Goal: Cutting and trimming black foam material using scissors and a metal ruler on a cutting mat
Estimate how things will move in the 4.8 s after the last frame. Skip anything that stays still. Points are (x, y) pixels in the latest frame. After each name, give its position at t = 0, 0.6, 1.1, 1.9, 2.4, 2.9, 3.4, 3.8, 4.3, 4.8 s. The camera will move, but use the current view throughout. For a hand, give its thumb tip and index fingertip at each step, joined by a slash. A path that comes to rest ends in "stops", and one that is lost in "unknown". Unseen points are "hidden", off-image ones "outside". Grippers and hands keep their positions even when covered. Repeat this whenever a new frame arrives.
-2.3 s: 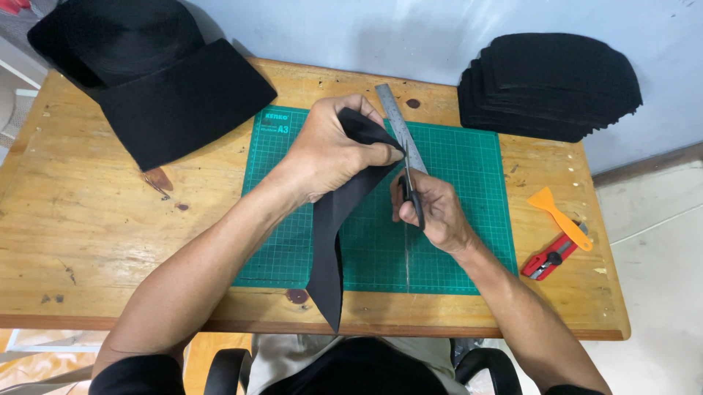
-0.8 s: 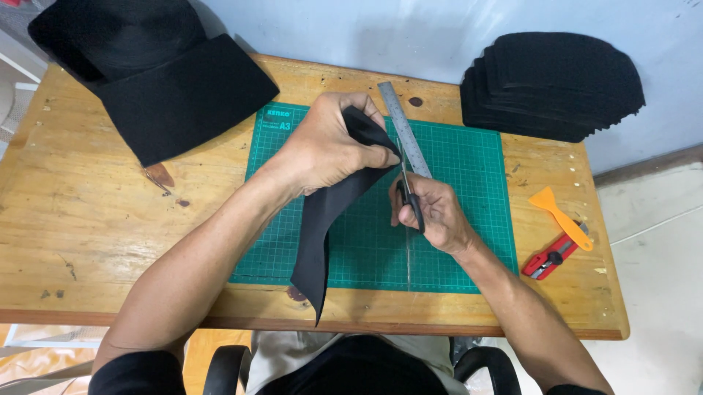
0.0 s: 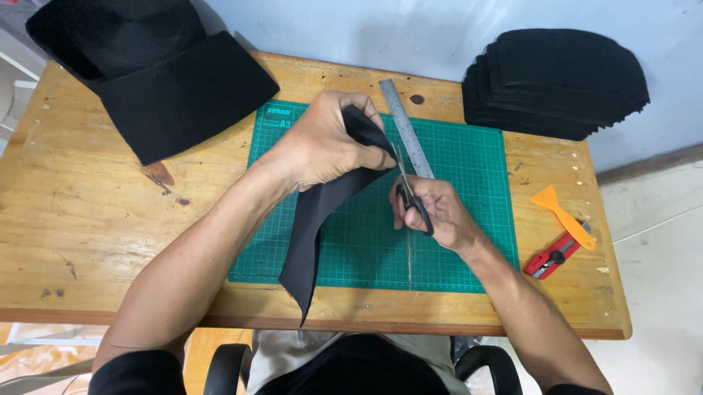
black foam strip: (320, 201) (336, 195) (325, 183) (345, 178) (377, 187) (377, 193) (372, 193) (367, 195) (362, 196) (353, 198)
black-handled scissors: (404, 184) (429, 166) (482, 140) (476, 138) (429, 161) (419, 163) (419, 163) (418, 166) stops
left hand: (389, 161)/(386, 136) (396, 135)/(388, 116) (381, 113)/(366, 99) (391, 113)/(385, 95) (419, 125)/(407, 102) (407, 124)/(392, 119) (402, 125)/(389, 117) (400, 127)/(389, 119) (400, 129)/(389, 118) (397, 134)/(390, 123)
right hand: (402, 215)/(400, 219) (420, 187)/(413, 194) (475, 165)/(439, 148) (462, 160)/(437, 148) (417, 181)/(410, 179) (408, 182)/(399, 186) (405, 182)/(409, 194) (405, 185)/(412, 194) stops

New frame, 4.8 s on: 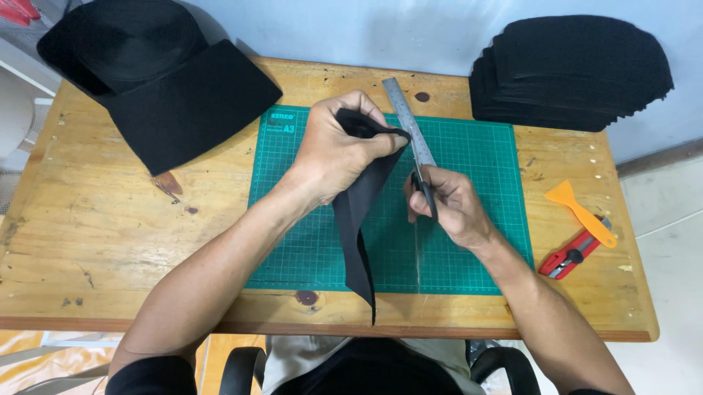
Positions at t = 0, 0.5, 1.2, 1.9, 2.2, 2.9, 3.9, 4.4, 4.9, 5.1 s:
black foam strip: (355, 204) (350, 204) (339, 202) (383, 229) (389, 209) (364, 212) (316, 110) (287, 81) (291, 76) (293, 74)
black-handled scissors: (420, 173) (418, 175) (412, 178) (484, 134) (579, 114) (454, 141) (444, 150) (422, 166) stops
left hand: (397, 138)/(389, 127) (395, 139)/(387, 126) (392, 145)/(383, 130) (423, 169)/(419, 168) (420, 140)/(408, 141) (402, 172)/(384, 133) (423, 145)/(407, 128) (411, 123)/(400, 117) stops
right hand: (407, 194)/(415, 203) (403, 196)/(416, 206) (402, 202)/(414, 210) (447, 158)/(480, 137) (538, 115)/(541, 122) (434, 160)/(459, 143) (419, 170)/(435, 156) (408, 190)/(417, 202) stops

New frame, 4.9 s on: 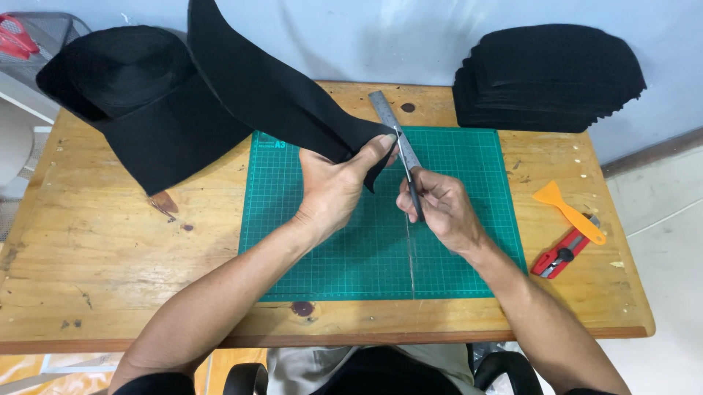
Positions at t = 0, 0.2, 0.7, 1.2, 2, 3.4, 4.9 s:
black foam strip: (275, 97) (276, 94) (284, 91) (286, 88) (294, 103) (276, 113) (283, 102)
left hand: (392, 136)/(384, 133) (393, 138)/(385, 133) (391, 138)/(383, 135) (391, 138)/(384, 135) (395, 142)/(384, 142) (401, 151)/(392, 161) (397, 145)/(391, 171)
right hand: (393, 197)/(403, 208) (393, 198)/(404, 212) (395, 197)/(402, 211) (394, 195)/(403, 211) (389, 200)/(392, 211) (384, 204)/(384, 216) (390, 207)/(385, 215)

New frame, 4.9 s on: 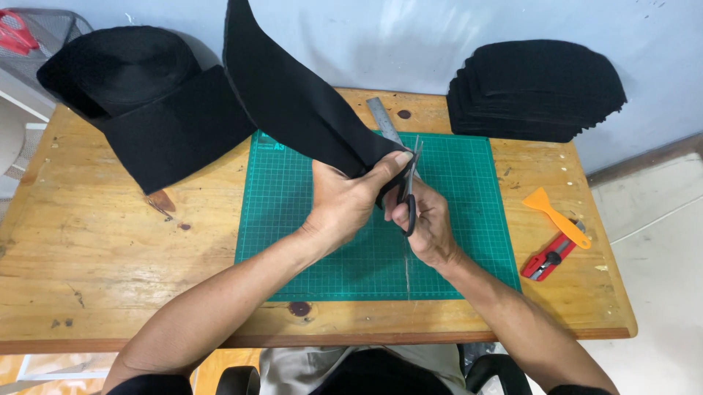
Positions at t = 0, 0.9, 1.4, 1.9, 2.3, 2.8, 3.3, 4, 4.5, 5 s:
black foam strip: (292, 101) (329, 94) (339, 81) (352, 82) (368, 80) (372, 81) (369, 80) (227, 90) (229, 90) (249, 95)
black-handled scissors: (411, 185) (413, 187) (410, 187) (406, 188) (405, 189) (404, 188) (401, 188) (429, 166) (443, 156) (470, 148)
left hand: (400, 145)/(395, 170) (405, 158)/(399, 161) (404, 155)/(397, 141) (403, 155)/(393, 143) (400, 155)/(390, 144) (392, 155)/(385, 141) (387, 156)/(379, 140) (368, 115)/(343, 99) (358, 106)/(341, 100) (380, 124)/(364, 122)
right hand: (393, 205)/(385, 214) (402, 207)/(390, 217) (399, 210)/(393, 219) (397, 213)/(393, 224) (394, 214)/(396, 226) (397, 212)/(396, 225) (389, 212)/(398, 224) (401, 188)/(410, 186) (429, 170)/(414, 184) (461, 165)/(427, 169)

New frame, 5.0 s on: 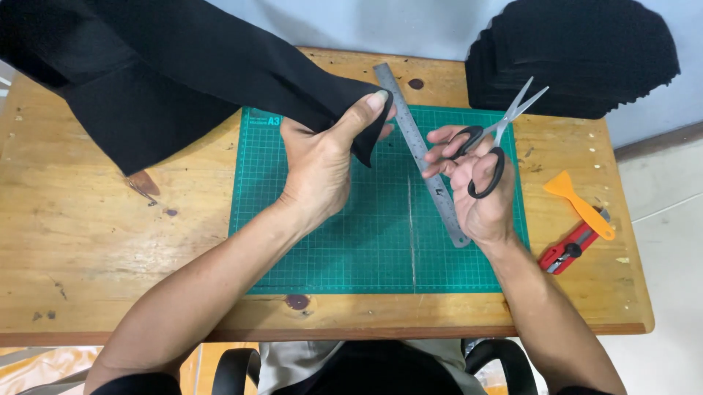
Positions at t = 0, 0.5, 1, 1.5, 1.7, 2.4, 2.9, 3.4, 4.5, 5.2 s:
black foam strip: (225, 60) (334, 52) (364, 31) (363, 35) (364, 34) (365, 36) (366, 36) (365, 34) (340, 49) (326, 53)
black-handled scissors: (502, 129) (439, 160) (426, 167) (423, 171) (422, 171) (420, 173) (420, 174) (417, 173) (485, 138) (503, 114)
left hand: (392, 99)/(372, 95) (406, 122)/(394, 112) (406, 117)/(394, 101) (404, 120)/(392, 101) (401, 121)/(390, 100) (405, 123)/(393, 99) (397, 128)/(388, 104) (398, 127)/(388, 104) (411, 123)/(396, 108) (412, 129)/(391, 118)
right hand: (491, 153)/(446, 152) (433, 185)/(425, 200) (423, 192)/(423, 203) (410, 195)/(417, 207) (408, 197)/(416, 210) (407, 197)/(416, 213) (406, 198)/(415, 214) (404, 199)/(413, 217) (447, 166)/(454, 134) (467, 140)/(492, 124)

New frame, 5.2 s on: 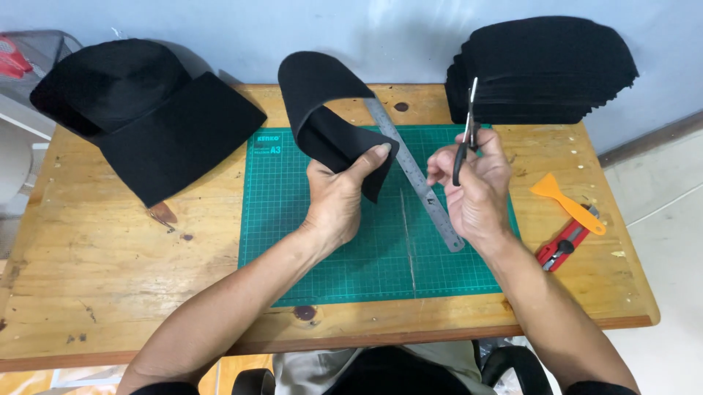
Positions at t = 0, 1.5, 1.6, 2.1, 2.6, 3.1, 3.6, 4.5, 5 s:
black foam strip: (313, 93) (343, 80) (342, 79) (344, 81) (345, 82) (299, 58) (250, 49) (333, 172) (348, 198)
black-handled scissors: (468, 129) (409, 185) (409, 186) (407, 186) (408, 187) (424, 160) (453, 144) (375, 205) (415, 171)
left hand: (391, 148)/(374, 141) (388, 149)/(374, 138) (385, 151)/(374, 139) (386, 152)/(374, 138) (383, 153)/(373, 138) (363, 118)/(353, 116) (346, 101)/(327, 94) (333, 97)/(323, 102) (381, 128)/(363, 133)
right hand: (440, 154)/(461, 139) (399, 202)/(406, 213) (398, 201)/(404, 213) (398, 202)/(403, 214) (398, 203)/(409, 217) (414, 179)/(414, 194) (440, 162)/(428, 175) (370, 235)/(382, 198) (402, 190)/(411, 204)

